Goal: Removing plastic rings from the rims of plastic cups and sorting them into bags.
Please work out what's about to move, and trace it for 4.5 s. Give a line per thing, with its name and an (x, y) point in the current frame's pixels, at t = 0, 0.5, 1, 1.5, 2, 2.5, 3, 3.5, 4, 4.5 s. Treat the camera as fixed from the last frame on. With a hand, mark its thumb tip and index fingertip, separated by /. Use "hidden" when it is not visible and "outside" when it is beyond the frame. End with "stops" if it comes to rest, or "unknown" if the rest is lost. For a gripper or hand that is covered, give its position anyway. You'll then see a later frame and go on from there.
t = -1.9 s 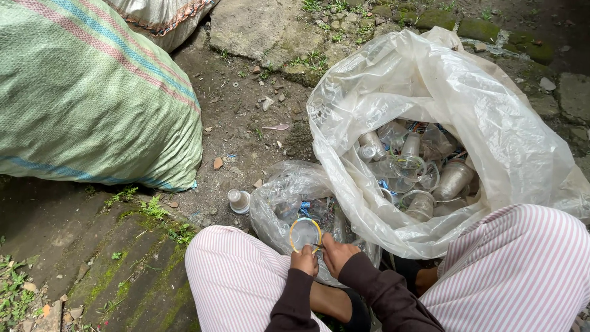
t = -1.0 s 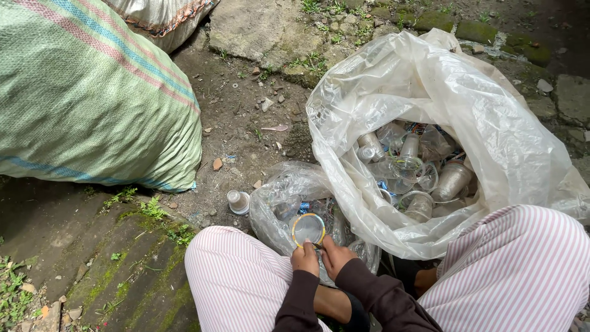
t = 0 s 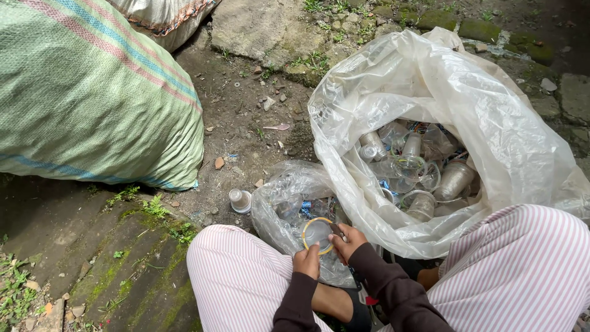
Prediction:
clear plastic cup with yellow rim: (319, 235) (304, 235) (313, 239) (312, 236) (307, 238) (302, 236) (314, 239) (312, 240) (303, 234) (301, 236)
red and black utility knife: (351, 263) (322, 247) (342, 228) (346, 272) (336, 235) (325, 244) (344, 224) (356, 271) (324, 244) (320, 248)
left hand: (314, 244)/(315, 260) (309, 244)/(308, 256) (317, 250)/(315, 260) (314, 243)/(320, 260) (309, 248)/(314, 255) (306, 246)/(307, 256) (317, 251)/(315, 261) (313, 251)/(311, 262) (302, 242)/(311, 259) (304, 247)/(308, 258)
right hand: (332, 239)/(331, 239) (325, 253)/(328, 242) (345, 233)/(349, 227) (330, 237)/(331, 238) (338, 240)/(341, 234) (329, 252)/(331, 240) (346, 231)/(350, 224) (331, 228)/(335, 235) (325, 249)/(329, 249) (324, 253)/(328, 244)

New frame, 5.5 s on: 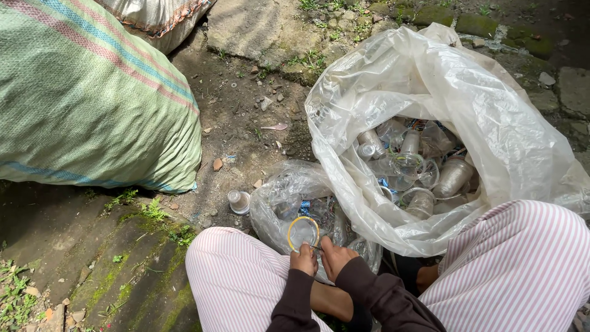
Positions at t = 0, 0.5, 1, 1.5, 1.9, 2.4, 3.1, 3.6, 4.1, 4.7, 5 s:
clear plastic cup with yellow rim: (303, 234) (306, 237) (315, 239) (306, 231) (308, 236) (316, 239) (307, 237) (312, 239) (300, 229) (306, 235) (312, 239)
red and black utility knife: (319, 248) (344, 222) (337, 236) (320, 246) (339, 229) (355, 275) (331, 237) (357, 261) (358, 265) (323, 242) (348, 215)
left hand: (303, 243)/(309, 254) (307, 248)/(310, 257) (314, 249)/(316, 262) (304, 240)/(312, 255) (307, 248)/(312, 263) (312, 249)/(312, 262) (306, 248)/(312, 259) (311, 252)/(314, 260) (302, 237)/(309, 252) (308, 247)/(310, 256) (314, 253)/(312, 263)
right hand: (324, 255)/(328, 247) (345, 228)/(350, 224) (329, 239)/(333, 239) (324, 253)/(325, 244) (340, 234)/(343, 228) (330, 240)/(335, 242) (333, 239)/(337, 232) (339, 226)/(341, 227) (347, 226)/(351, 226) (327, 249)/(329, 241) (348, 219)/(354, 217)

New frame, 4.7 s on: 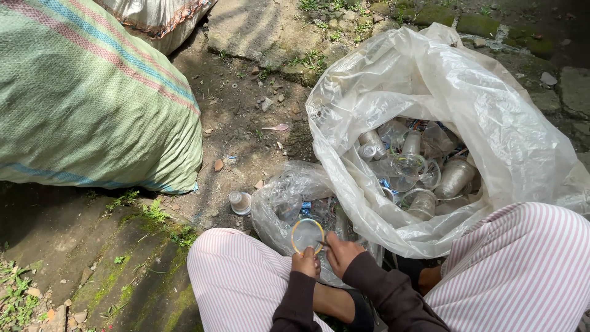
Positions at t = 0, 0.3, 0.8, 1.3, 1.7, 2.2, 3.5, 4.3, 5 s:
red and black utility knife: (324, 243) (350, 216) (351, 270) (339, 234) (342, 234) (335, 235) (339, 236) (327, 250) (347, 276)
right hand: (329, 251)/(331, 242) (350, 220)/(356, 219) (331, 240)/(334, 240) (342, 238)/(346, 233) (333, 235)/(338, 237) (333, 239)/(337, 238) (336, 239)/(331, 231) (331, 257)/(334, 249) (331, 239)/(332, 243)

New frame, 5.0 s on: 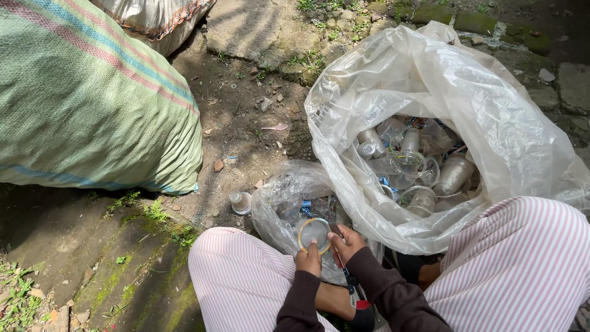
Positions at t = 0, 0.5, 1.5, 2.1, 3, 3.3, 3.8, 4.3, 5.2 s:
clear plastic cup with yellow rim: (314, 236) (309, 238) (303, 234) (311, 237) (309, 237) (306, 235) (317, 240) (302, 234) (307, 238)
red and black utility knife: (348, 273) (341, 230) (325, 254) (336, 236) (330, 244) (329, 247) (343, 227) (332, 237) (350, 278)
left hand: (311, 242)/(318, 259) (310, 249)/(313, 258) (306, 243)/(309, 255) (316, 249)/(315, 258) (315, 249)/(311, 259) (309, 246)/(309, 258) (323, 252)/(312, 262) (304, 244)/(312, 260) (305, 242)/(313, 255)
right hand: (330, 236)/(332, 241) (343, 235)/(347, 231) (326, 258)/(329, 253) (337, 241)/(341, 238) (335, 251)/(335, 242) (331, 254)/(333, 244) (343, 231)/(348, 230) (333, 244)/(337, 241) (337, 237)/(338, 238)

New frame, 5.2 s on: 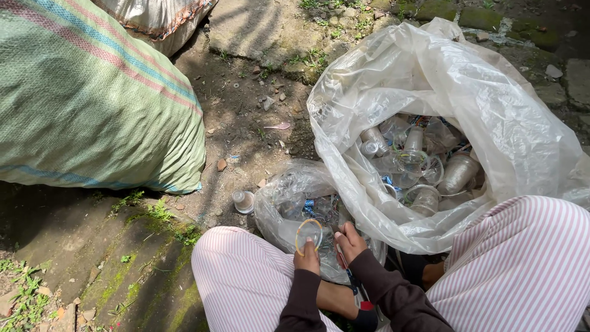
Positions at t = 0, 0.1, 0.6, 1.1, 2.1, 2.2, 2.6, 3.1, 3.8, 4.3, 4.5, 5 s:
clear plastic cup with yellow rim: (309, 237) (303, 235) (305, 238) (318, 236) (319, 232) (319, 231) (317, 231) (323, 238) (309, 225) (318, 234) (314, 231) (311, 231)
red and black utility knife: (352, 277) (331, 240) (323, 247) (356, 271) (355, 269) (354, 268) (355, 266) (346, 227) (341, 229) (338, 231) (327, 246) (333, 243)
left hand: (307, 241)/(315, 253) (303, 240)/(310, 247) (313, 246)/(310, 259) (319, 239)/(320, 262) (317, 244)/(320, 256) (317, 240)/(324, 253) (318, 242)/(325, 249) (320, 250)/(324, 259) (311, 239)/(317, 249) (316, 248)/(321, 252) stops
right hand: (339, 235)/(340, 237) (330, 246)/(334, 243) (328, 252)/(331, 245) (333, 238)/(334, 238) (335, 233)/(337, 240) (337, 232)/(336, 236) (335, 235)/(337, 237) (347, 231)/(351, 226) (339, 234)/(344, 233) (342, 238)/(345, 230) (332, 253)/(334, 242) (334, 248)/(338, 240)

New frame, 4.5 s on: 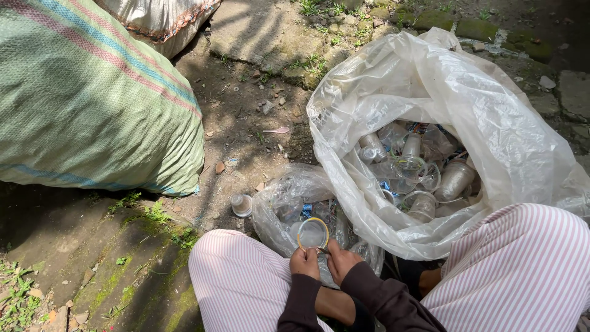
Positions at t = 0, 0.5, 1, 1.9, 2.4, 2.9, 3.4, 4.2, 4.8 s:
clear plastic cup with yellow rim: (313, 235) (309, 236) (321, 238) (312, 241) (319, 247) (315, 241) (315, 245) (320, 239) (313, 242)
red and black utility knife: (325, 251) (331, 248) (354, 273) (330, 241) (349, 227) (346, 285) (340, 235) (344, 281) (329, 244)
left hand: (312, 250)/(316, 253) (309, 251)/(314, 253) (317, 252)/(316, 262) (311, 251)/(314, 263) (317, 259)/(317, 269) (313, 246)/(320, 258) (313, 254)/(317, 265) (322, 246)/(325, 252) (311, 251)/(316, 263)
right hand: (330, 258)/(332, 247) (332, 252)/(336, 245) (334, 241)/(336, 242) (332, 249)/(336, 242) (348, 233)/(352, 230) (331, 242)/(333, 243) (341, 239)/(345, 237) (331, 242)/(330, 246) (331, 252)/(333, 244)

